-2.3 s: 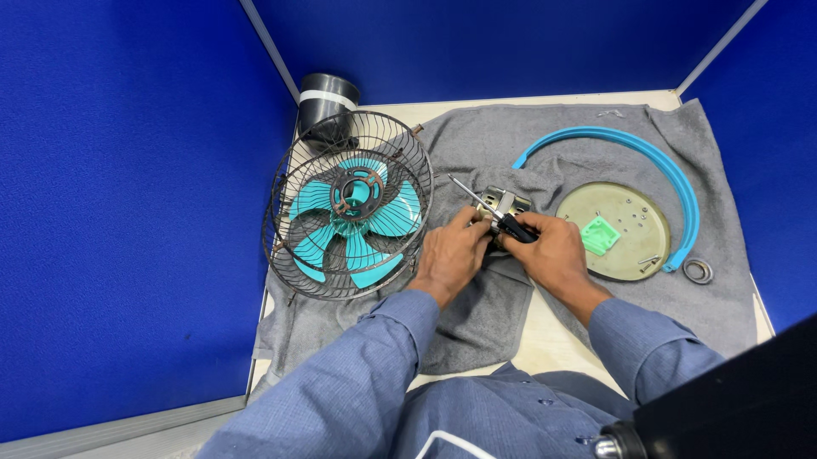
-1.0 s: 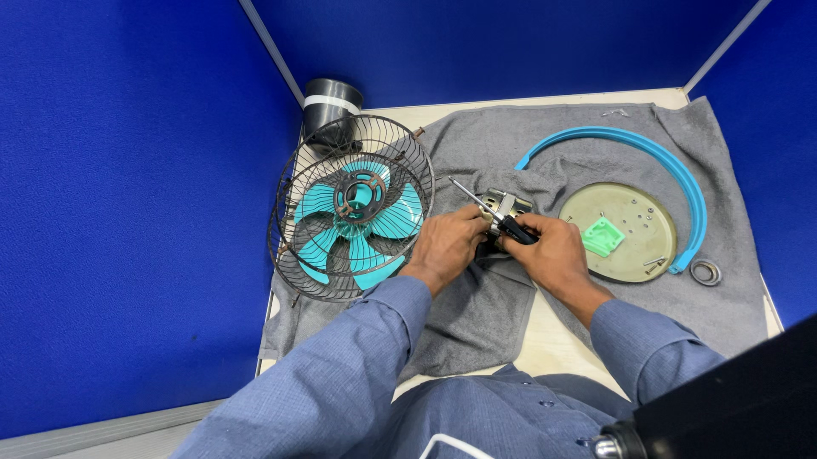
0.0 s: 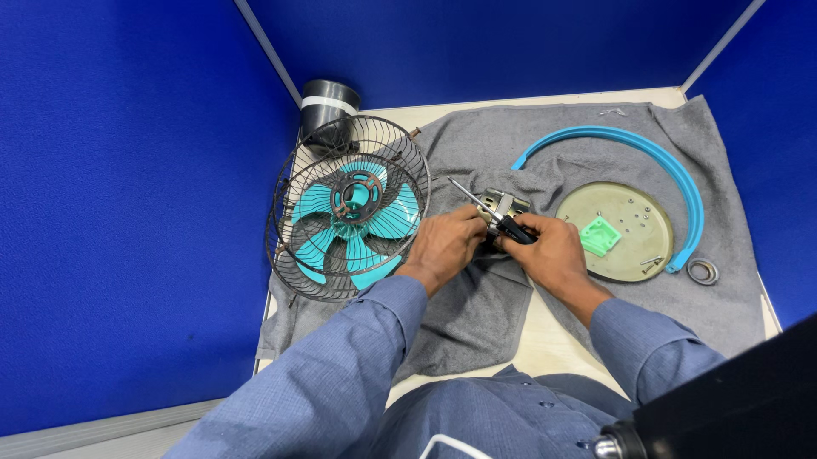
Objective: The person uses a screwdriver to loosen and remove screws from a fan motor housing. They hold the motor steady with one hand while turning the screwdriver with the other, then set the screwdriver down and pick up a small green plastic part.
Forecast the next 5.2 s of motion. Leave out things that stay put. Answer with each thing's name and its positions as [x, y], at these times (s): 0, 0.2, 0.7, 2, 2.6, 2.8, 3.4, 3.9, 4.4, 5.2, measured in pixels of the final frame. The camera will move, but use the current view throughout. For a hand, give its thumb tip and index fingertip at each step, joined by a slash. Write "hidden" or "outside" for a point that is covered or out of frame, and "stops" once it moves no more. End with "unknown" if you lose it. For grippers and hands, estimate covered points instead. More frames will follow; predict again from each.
left hand: [482, 236]/[482, 231] [483, 238]/[486, 223] [481, 237]/[487, 228] [476, 231]/[467, 246] [472, 232]/[468, 238] [474, 227]/[469, 238] [476, 233]/[469, 242] [474, 234]/[470, 243] [480, 233]/[472, 249] [475, 230]/[468, 243]

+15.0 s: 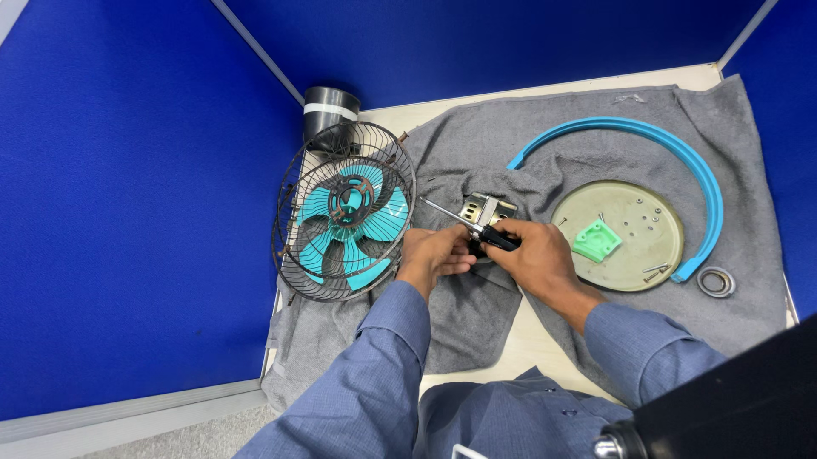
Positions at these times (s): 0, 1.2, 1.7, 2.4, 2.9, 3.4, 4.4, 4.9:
left hand: [463, 232]/[461, 244] [463, 225]/[456, 237] [463, 226]/[462, 234] stops

